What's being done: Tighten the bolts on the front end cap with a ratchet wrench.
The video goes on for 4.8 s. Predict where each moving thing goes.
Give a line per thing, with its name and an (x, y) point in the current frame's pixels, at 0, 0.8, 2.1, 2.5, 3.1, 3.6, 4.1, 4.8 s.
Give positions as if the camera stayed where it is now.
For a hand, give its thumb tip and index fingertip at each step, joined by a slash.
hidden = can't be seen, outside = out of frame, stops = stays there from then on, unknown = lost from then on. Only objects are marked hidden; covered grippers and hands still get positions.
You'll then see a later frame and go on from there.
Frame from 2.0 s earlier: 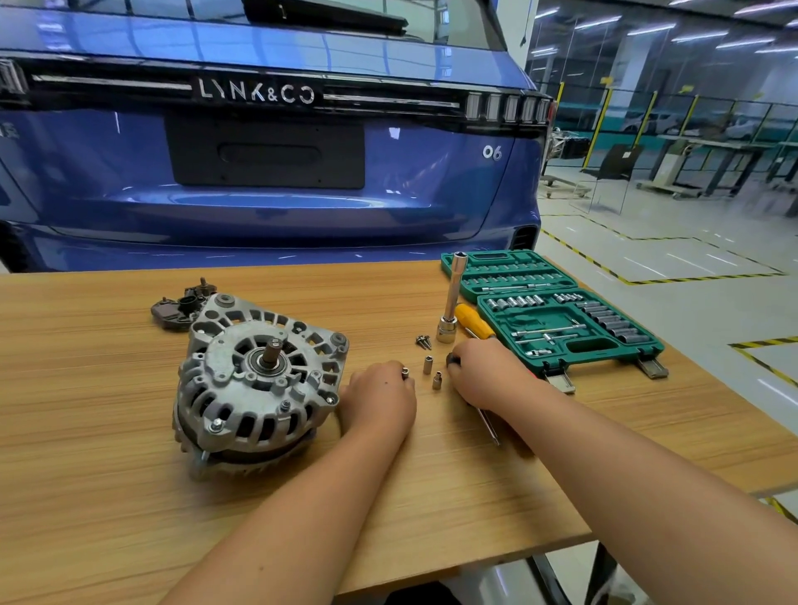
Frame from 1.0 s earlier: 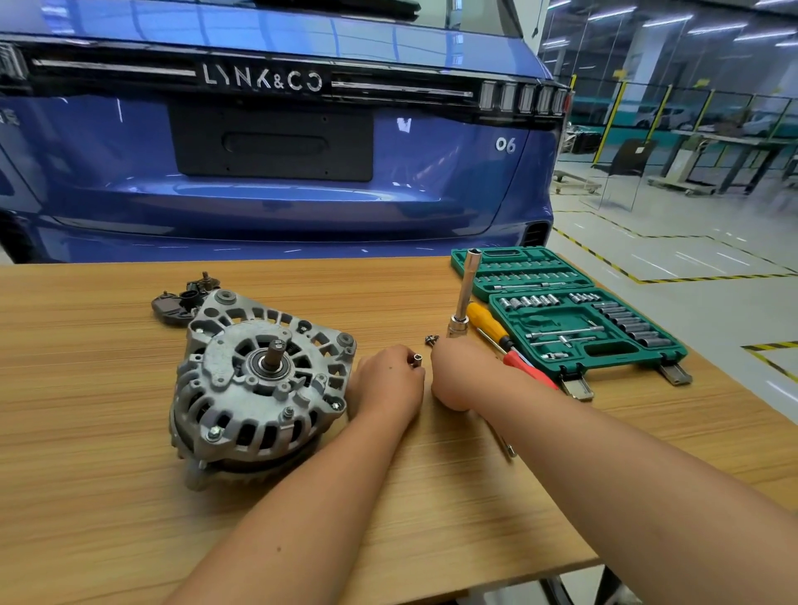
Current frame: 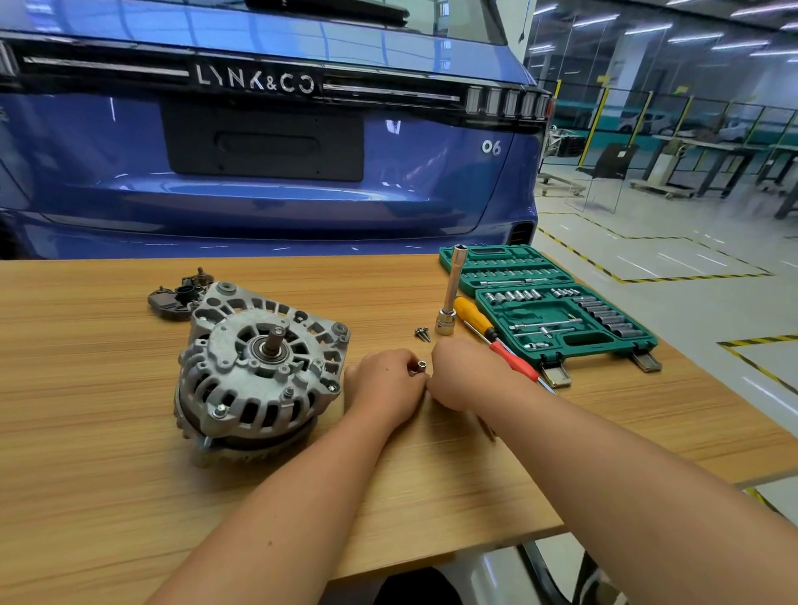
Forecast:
silver alternator body: (258, 374) (258, 374) (267, 370) (258, 376) (240, 380) (264, 384) (258, 391) (271, 383)
small steel socket: (420, 367) (432, 376) stops
left hand: (421, 365)/(417, 362) (437, 374)/(431, 372) (182, 393)/(201, 406) (206, 369)/(212, 364) (175, 376)/(220, 375) (198, 329)/(217, 359) (191, 370)/(168, 378) (213, 326)/(227, 352)
right hand: (436, 375)/(440, 374) (427, 350)/(439, 349) (304, 337)/(351, 328) (285, 357)/(325, 324) (280, 314)/(311, 294) (322, 354)/(337, 403) (241, 268)/(262, 245) (289, 321)/(310, 354)

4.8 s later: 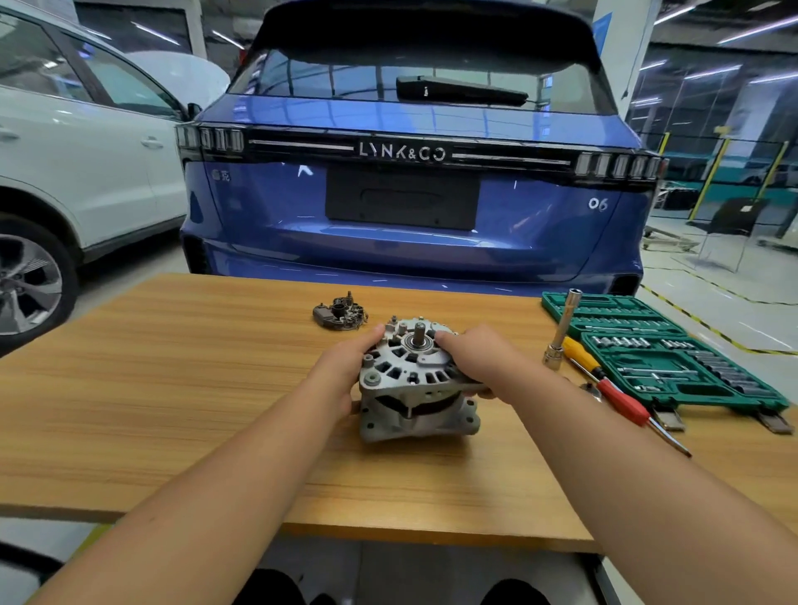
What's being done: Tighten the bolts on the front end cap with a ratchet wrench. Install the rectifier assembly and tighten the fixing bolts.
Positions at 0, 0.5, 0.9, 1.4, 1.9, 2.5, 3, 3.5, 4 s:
silver alternator body: (416, 382) (417, 381) (420, 388) (411, 389) (416, 380) (419, 378) (419, 369) (419, 369) (428, 400)
dark rectifier assembly: (339, 313) (339, 313) (339, 313) (339, 313) (339, 313) (339, 313) (351, 307) (349, 325) (336, 343)
left hand: (390, 331)/(391, 352) (385, 332)/(389, 347) (387, 340)/(393, 347) (374, 339)/(372, 344) (350, 338)/(360, 375) (364, 335)/(333, 302) (378, 312)/(336, 288) (365, 331)/(341, 319) (358, 343)/(338, 352)
right hand: (439, 334)/(451, 362) (446, 330)/(459, 339) (455, 340)/(463, 343) (445, 342)/(458, 340) (479, 338)/(463, 357) (481, 347)/(468, 372) (470, 343)/(461, 369) (468, 343)/(462, 372) (491, 357)/(475, 377)

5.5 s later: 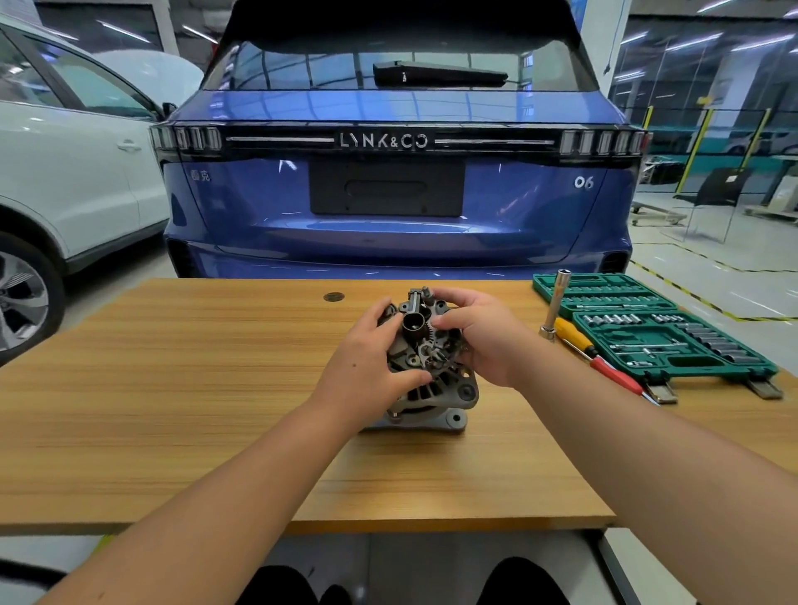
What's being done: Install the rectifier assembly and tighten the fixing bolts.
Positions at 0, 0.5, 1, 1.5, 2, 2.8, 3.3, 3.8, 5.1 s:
left hand: (430, 372)/(402, 304) (429, 373)/(398, 312) (419, 384)/(396, 316) (423, 379)/(399, 318) (421, 377)/(393, 315) (418, 379)/(400, 330) (412, 381)/(399, 333) (415, 380)/(400, 332) (419, 375)/(396, 320)
right hand: (429, 327)/(421, 294) (427, 323)/(411, 303) (426, 323)/(424, 297) (428, 322)/(438, 296) (432, 319)/(440, 297) (437, 317)/(439, 301) (443, 315)/(429, 313) (438, 314)/(430, 307) (434, 315)/(425, 313)

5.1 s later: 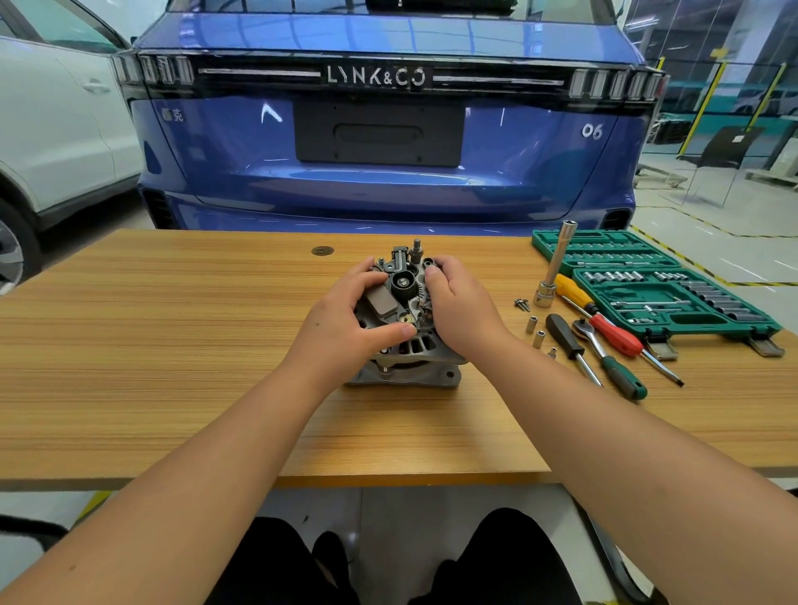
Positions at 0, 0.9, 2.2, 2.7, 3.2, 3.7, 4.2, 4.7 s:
right hand: (430, 264)/(420, 263) (426, 261)/(423, 263) (430, 261)/(424, 271) (428, 261)/(419, 270) (452, 242)/(435, 261) (525, 295)/(520, 291) (513, 301)/(515, 299) (473, 268)/(470, 268)

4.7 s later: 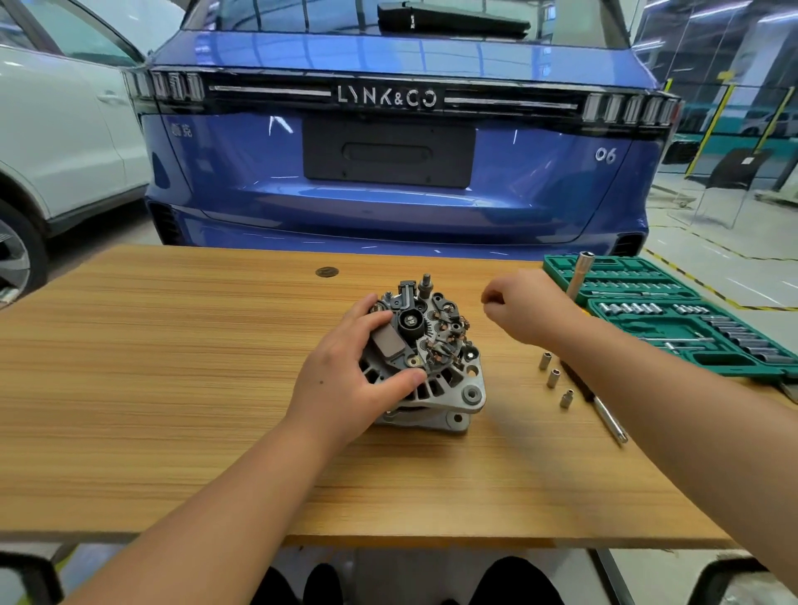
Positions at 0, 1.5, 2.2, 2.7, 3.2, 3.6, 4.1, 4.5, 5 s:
right hand: (486, 301)/(482, 300) (412, 346)/(402, 349) (405, 345)/(406, 344) (410, 338)/(410, 339) (414, 344)/(413, 345) (415, 342)/(415, 343) (418, 338)/(417, 338) (412, 344)/(414, 345) (411, 342)/(411, 345)

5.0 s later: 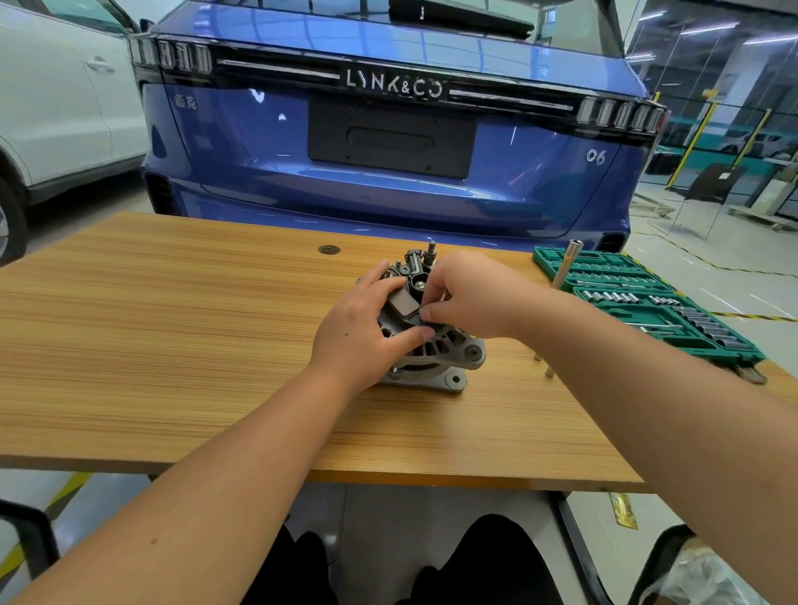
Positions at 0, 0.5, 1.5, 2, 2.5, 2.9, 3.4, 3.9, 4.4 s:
right hand: (419, 305)/(418, 309) (422, 301)/(423, 303) (429, 305)/(427, 307) (429, 301)/(427, 305) (430, 301)/(430, 309) (453, 298)/(465, 268) (452, 296)/(456, 269) (427, 310)/(456, 264) (430, 315)/(455, 270)

